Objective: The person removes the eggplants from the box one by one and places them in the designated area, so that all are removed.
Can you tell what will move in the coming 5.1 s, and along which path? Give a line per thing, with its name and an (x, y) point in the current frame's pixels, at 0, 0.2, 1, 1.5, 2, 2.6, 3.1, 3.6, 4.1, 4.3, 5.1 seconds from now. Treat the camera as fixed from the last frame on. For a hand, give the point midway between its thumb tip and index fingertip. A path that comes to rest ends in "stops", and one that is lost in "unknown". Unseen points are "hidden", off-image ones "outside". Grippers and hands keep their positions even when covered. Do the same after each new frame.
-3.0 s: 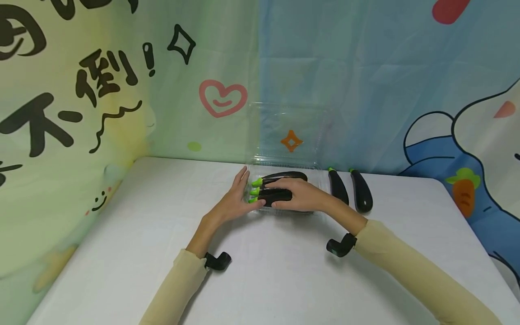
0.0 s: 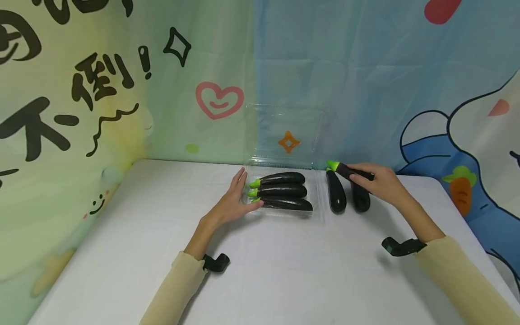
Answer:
dark eggplant with green stem: (356, 174) (369, 175) (384, 183) (390, 182) (390, 183) (389, 185) (386, 185) (383, 185) (381, 186) stops
right hand: (353, 171) (367, 170) (382, 170) (386, 173) (389, 171) (391, 175) (388, 174) (385, 173) (384, 175) (383, 174) (379, 176)

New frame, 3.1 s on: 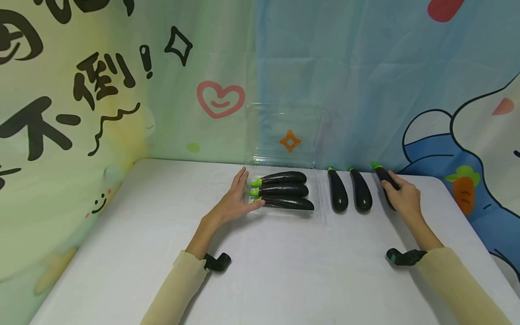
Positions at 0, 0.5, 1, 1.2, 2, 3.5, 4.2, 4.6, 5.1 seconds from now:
right hand: (390, 174) (387, 173) (386, 174) (385, 174) (381, 176) (319, 172) (287, 195) (284, 198) (283, 200)

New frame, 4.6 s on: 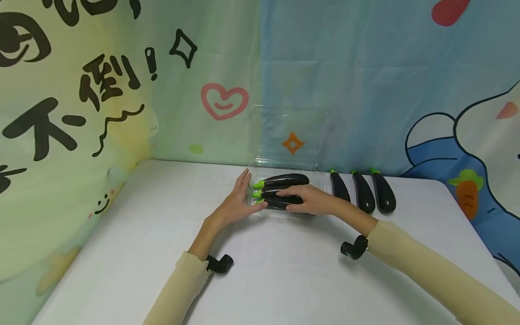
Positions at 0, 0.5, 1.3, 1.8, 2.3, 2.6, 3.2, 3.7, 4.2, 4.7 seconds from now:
dark eggplant with green stem: (286, 205) (287, 204) (287, 204) (286, 204) (291, 196) (304, 197) (330, 202) (343, 207) (349, 214) (354, 228)
right hand: (287, 200) (286, 202) (286, 203) (287, 202) (296, 194) (306, 195) (335, 198) (348, 202) (353, 210) (358, 216)

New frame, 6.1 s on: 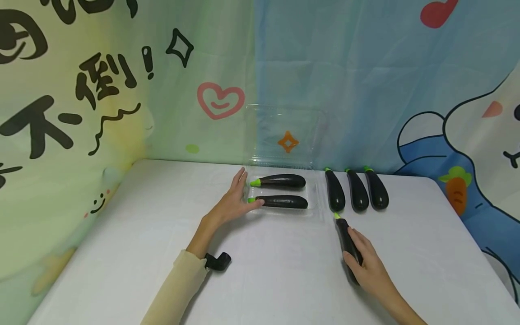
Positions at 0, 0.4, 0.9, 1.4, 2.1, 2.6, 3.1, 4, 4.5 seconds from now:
right hand: (348, 235) (345, 238) (345, 238) (345, 238) (346, 221) (324, 213) (294, 197) (279, 196) (272, 200)

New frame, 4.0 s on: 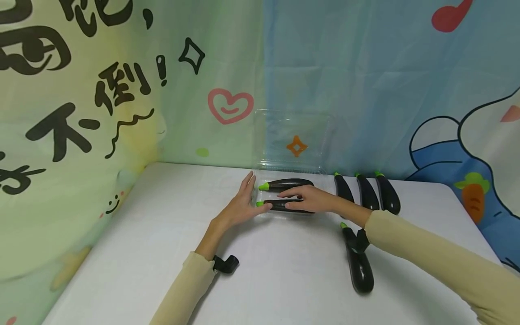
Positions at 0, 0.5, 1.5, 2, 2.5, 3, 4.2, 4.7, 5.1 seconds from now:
dark eggplant with green stem: (287, 206) (287, 205) (287, 203) (295, 193) (316, 193) (332, 199) (358, 213) (371, 217) (377, 225)
right hand: (287, 200) (280, 204) (279, 203) (287, 191) (307, 190) (325, 195) (355, 207) (365, 209) (374, 214)

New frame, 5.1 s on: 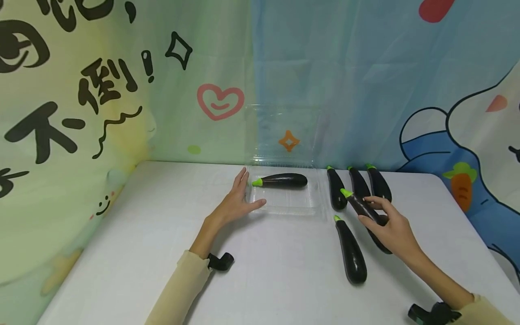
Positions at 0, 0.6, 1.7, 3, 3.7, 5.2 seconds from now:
dark eggplant with green stem: (368, 218) (377, 226) (379, 240) (375, 253) stops
right hand: (366, 207) (376, 217) (380, 230) (370, 216) (328, 199) (288, 175)

